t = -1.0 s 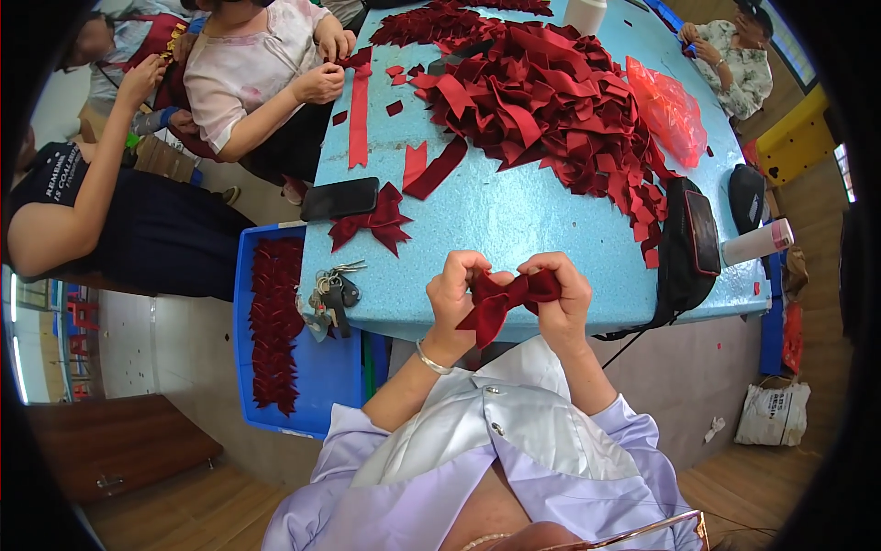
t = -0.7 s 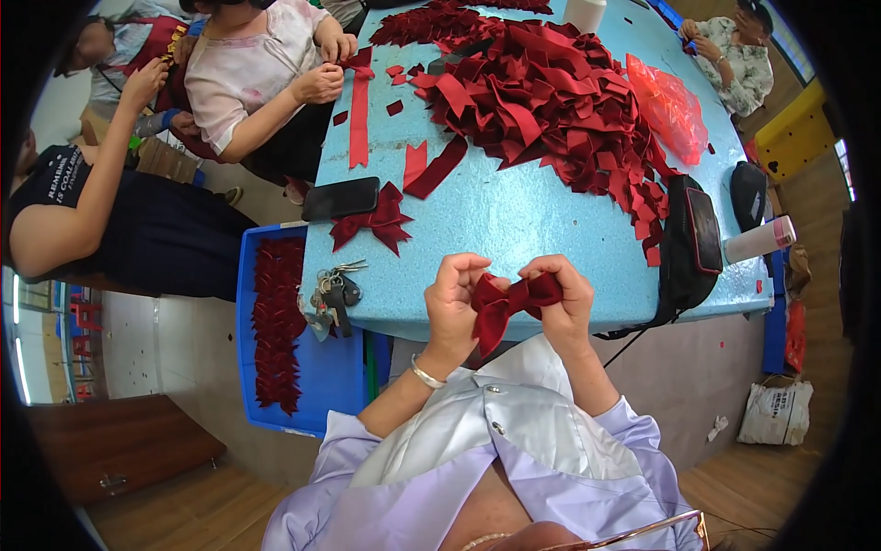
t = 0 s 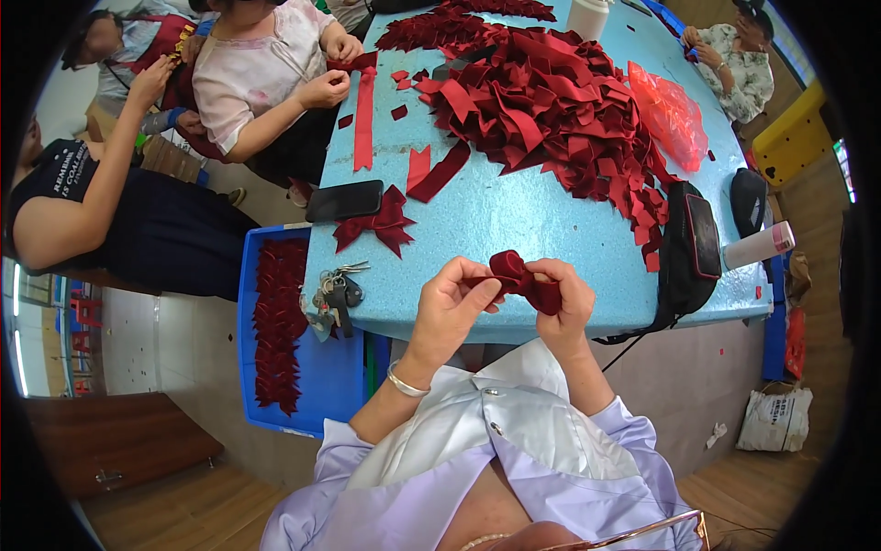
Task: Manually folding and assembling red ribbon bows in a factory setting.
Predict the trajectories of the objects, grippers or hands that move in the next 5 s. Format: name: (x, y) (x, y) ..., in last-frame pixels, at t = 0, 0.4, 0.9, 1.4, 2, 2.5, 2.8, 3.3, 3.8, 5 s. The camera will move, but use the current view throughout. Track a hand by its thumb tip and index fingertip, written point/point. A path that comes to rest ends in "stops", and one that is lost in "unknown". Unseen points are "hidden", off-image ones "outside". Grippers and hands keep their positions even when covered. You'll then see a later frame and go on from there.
dark red ribbon bow: (524, 284) (529, 280) (525, 278) (525, 280) (517, 287) (512, 286) (510, 279) (508, 277) stops
left hand: (491, 283)/(492, 280) (501, 288)/(497, 277) (499, 281)/(500, 253) (497, 279)/(506, 252) (492, 273)/(501, 258) (486, 265)/(501, 258) (495, 258)/(501, 257) (491, 247)/(497, 263) (479, 245)/(490, 265) (472, 235)/(489, 255)
right hand: (541, 284)/(529, 269) (549, 260)/(536, 264) (542, 257)/(528, 265) (539, 259)/(528, 266) (526, 271)/(523, 271) (521, 274)/(523, 270) (520, 270)/(524, 269) (526, 267)/(524, 278) (524, 272)/(523, 281) (521, 261)/(518, 276)

